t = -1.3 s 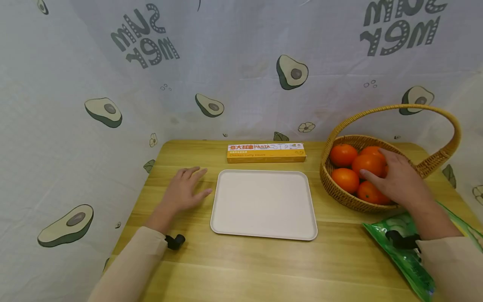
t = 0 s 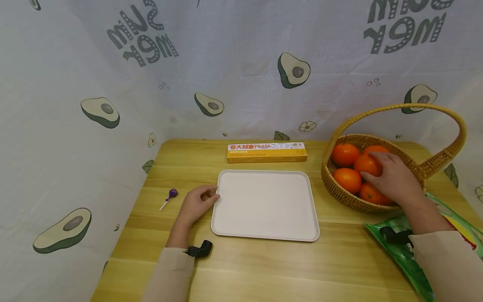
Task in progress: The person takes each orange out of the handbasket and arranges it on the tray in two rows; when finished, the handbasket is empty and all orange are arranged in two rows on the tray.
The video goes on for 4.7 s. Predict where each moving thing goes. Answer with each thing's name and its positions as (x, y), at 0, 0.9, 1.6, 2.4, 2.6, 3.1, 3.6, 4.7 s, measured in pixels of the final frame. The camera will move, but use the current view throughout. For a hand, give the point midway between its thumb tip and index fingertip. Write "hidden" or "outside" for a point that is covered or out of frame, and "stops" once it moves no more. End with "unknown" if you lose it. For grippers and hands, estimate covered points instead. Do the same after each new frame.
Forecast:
orange: (369, 165) (369, 164) (362, 166) (325, 170) (315, 172) (291, 180) (268, 186) (233, 180)
right hand: (378, 163) (379, 162) (375, 163) (335, 170) (326, 171) (302, 177) (276, 182) (241, 174)

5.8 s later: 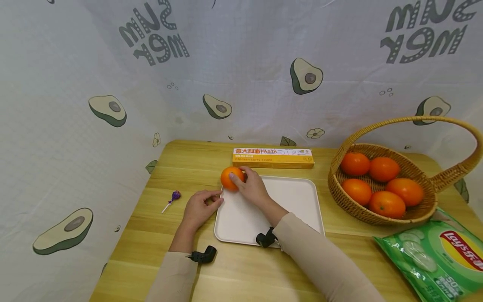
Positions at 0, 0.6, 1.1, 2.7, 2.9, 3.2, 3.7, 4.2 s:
right hand: (243, 172) (248, 173) (271, 174) (368, 176) (368, 178) (367, 182) (364, 186) (364, 187)

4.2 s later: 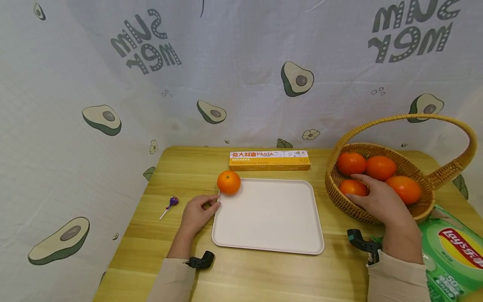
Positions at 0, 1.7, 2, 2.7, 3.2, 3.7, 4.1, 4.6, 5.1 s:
orange: (354, 190) (357, 166) (355, 163) (320, 167) (299, 172) (282, 177) (274, 179) (268, 182) (264, 187)
right hand: (359, 187) (374, 165) (372, 162) (337, 169) (314, 173) (296, 178) (287, 179) (280, 182) (276, 186)

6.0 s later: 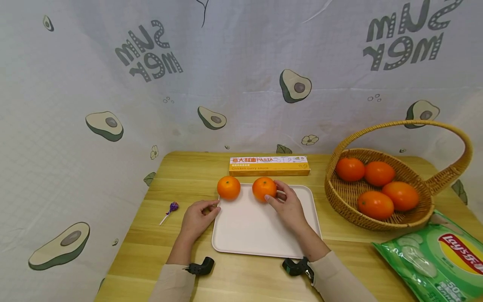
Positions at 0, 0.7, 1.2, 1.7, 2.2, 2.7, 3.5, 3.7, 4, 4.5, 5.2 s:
right hand: (278, 190) (280, 188) (284, 186) (295, 187) (318, 195) (352, 201) (379, 206) stops

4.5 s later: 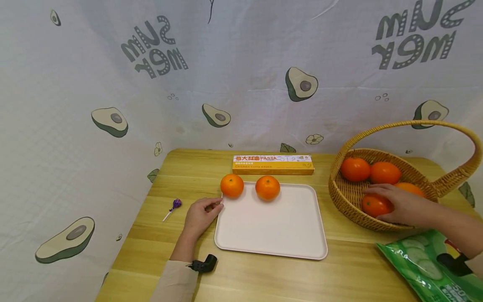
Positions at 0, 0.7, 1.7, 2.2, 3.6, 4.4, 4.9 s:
orange: (378, 205) (378, 205) (370, 195) (353, 199) (315, 197) (304, 190) (305, 190)
right hand: (381, 208) (381, 208) (374, 196) (358, 200) (322, 196) (314, 187) (315, 186)

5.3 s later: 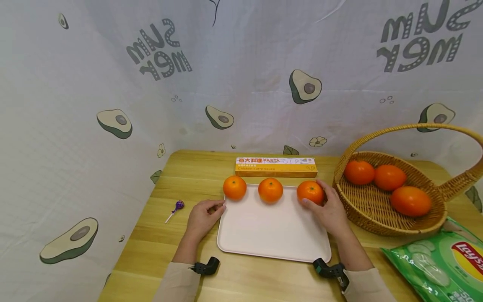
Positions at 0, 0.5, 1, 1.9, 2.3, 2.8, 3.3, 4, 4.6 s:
right hand: (320, 189) (322, 190) (323, 190) (326, 192) (332, 193) (345, 202) (376, 206) (404, 203) (411, 207)

